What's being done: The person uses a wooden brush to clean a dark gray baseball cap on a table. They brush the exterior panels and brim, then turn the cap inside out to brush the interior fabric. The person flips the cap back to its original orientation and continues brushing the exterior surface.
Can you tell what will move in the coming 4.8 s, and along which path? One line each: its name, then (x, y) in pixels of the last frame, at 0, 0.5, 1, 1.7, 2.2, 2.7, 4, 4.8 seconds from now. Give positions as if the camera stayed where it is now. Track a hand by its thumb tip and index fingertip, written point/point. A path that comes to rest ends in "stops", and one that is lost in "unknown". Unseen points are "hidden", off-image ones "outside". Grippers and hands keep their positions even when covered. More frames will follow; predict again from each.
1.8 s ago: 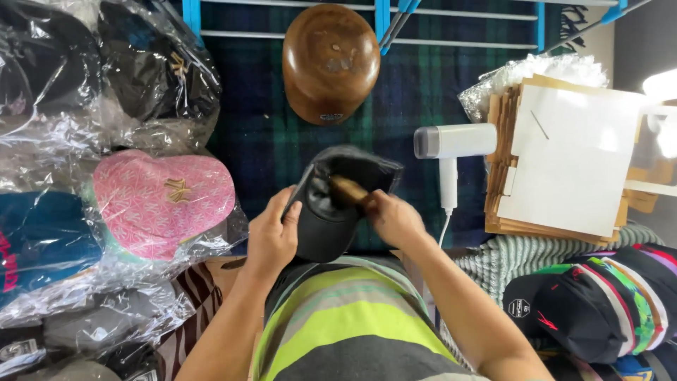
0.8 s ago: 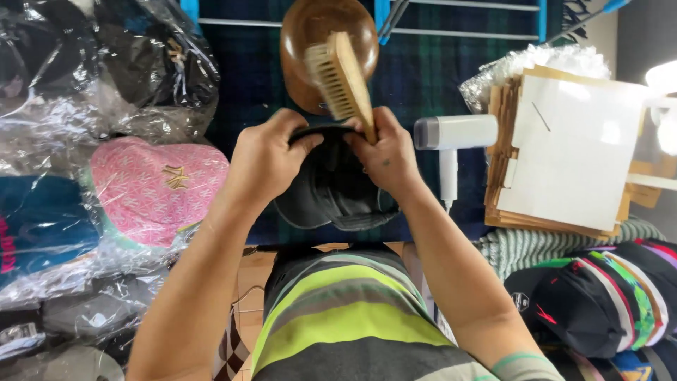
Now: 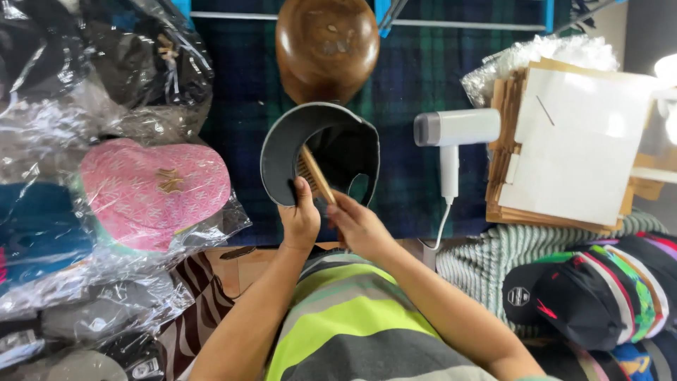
dark gray baseball cap: (320, 157) (335, 151) (317, 144) (354, 149) (350, 168) (350, 169) (328, 158) (304, 160)
wooden brush: (316, 178) (327, 190) (366, 185) (341, 197) (352, 159) (357, 156) (318, 184) (407, 152)
left hand: (299, 178)/(290, 162) (310, 175)/(301, 157) (283, 157)/(276, 138) (323, 144)/(323, 120) (330, 132)/(332, 121) (336, 145)/(338, 128) (295, 188)/(288, 171) (269, 179)/(266, 166)
right hand: (328, 206)/(326, 195) (341, 217)/(339, 201) (383, 214)/(383, 199) (356, 213)/(361, 214) (385, 176)/(374, 165) (383, 180)/(379, 168) (339, 216)/(332, 210) (397, 188)/(413, 192)

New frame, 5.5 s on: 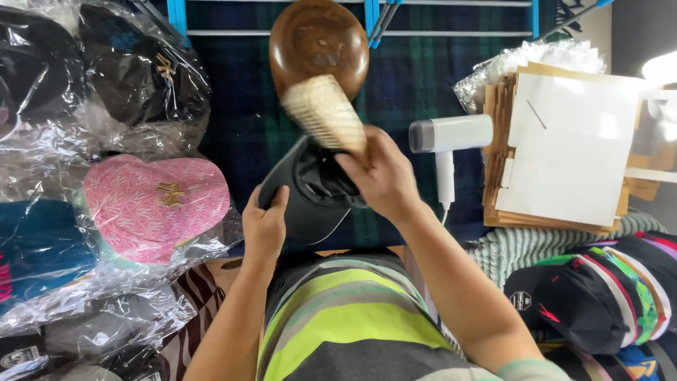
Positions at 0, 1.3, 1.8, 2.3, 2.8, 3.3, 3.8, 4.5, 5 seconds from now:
dark gray baseball cap: (312, 190) (334, 202) (322, 192) (335, 219) (335, 171) (337, 178) (315, 170) (356, 190) (368, 213)
wooden brush: (330, 119) (341, 197) (377, 186) (341, 133) (393, 103) (338, 242) (392, 178) (317, 188) (460, 145)
left hand: (280, 189)/(283, 182) (303, 201)/(301, 195) (282, 192)/(280, 184) (320, 175)/(313, 166) (311, 150)/(308, 129) (321, 150)/(324, 129) (273, 163)/(267, 144) (329, 224)/(317, 190) (333, 224)/(339, 189)
right hand: (341, 152)/(352, 131) (359, 218)/(356, 205) (394, 207)/(394, 192) (350, 174)/(368, 161) (403, 142)/(408, 139) (357, 250)/(356, 238) (422, 194)/(413, 197) (334, 211)/(346, 206) (455, 164)/(430, 193)

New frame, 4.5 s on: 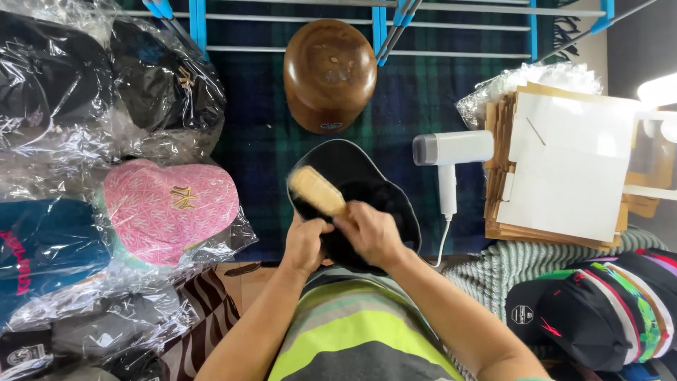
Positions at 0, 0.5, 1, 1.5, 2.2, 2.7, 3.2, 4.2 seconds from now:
dark gray baseball cap: (358, 199) (369, 220) (330, 196) (315, 208) (302, 206) (332, 191) (338, 87) (338, 160)
wooden brush: (320, 195) (455, 155) (414, 180) (331, 233) (399, 175) stops
left hand: (331, 231)/(319, 198) (335, 230)/(341, 196) (295, 217)/(282, 211) (288, 215)/(284, 210) (272, 192)/(286, 189) (260, 162)/(285, 160) (285, 61)/(286, 63) (288, 117)/(289, 110)
right hand: (335, 218)/(347, 214) (452, 174)/(429, 202) (377, 228)/(393, 214) (348, 256)/(367, 246) (397, 190)/(404, 189) (382, 157)/(348, 158) (385, 67)/(380, 62) (374, 130)/(368, 117)

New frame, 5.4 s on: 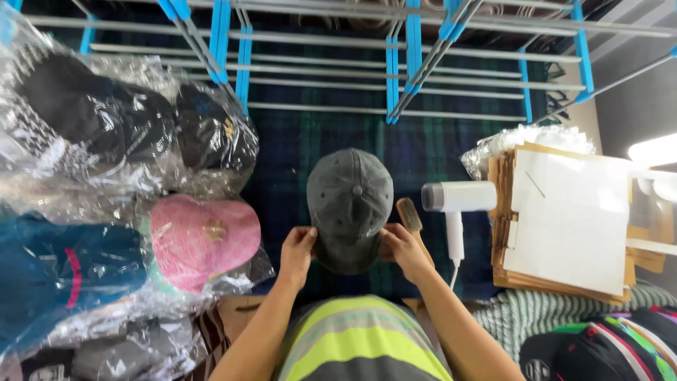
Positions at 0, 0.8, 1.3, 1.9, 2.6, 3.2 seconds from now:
left hand: (313, 229)/(315, 232) (315, 162)/(322, 161) (318, 241)/(321, 238) (315, 241)/(319, 236) (328, 159)/(334, 156) (311, 218)/(291, 198)
right hand: (378, 227)/(377, 228) (389, 165)/(374, 166) (384, 230)/(386, 217) (379, 230)/(383, 222) (380, 164)/(366, 159) (391, 207)/(404, 186)

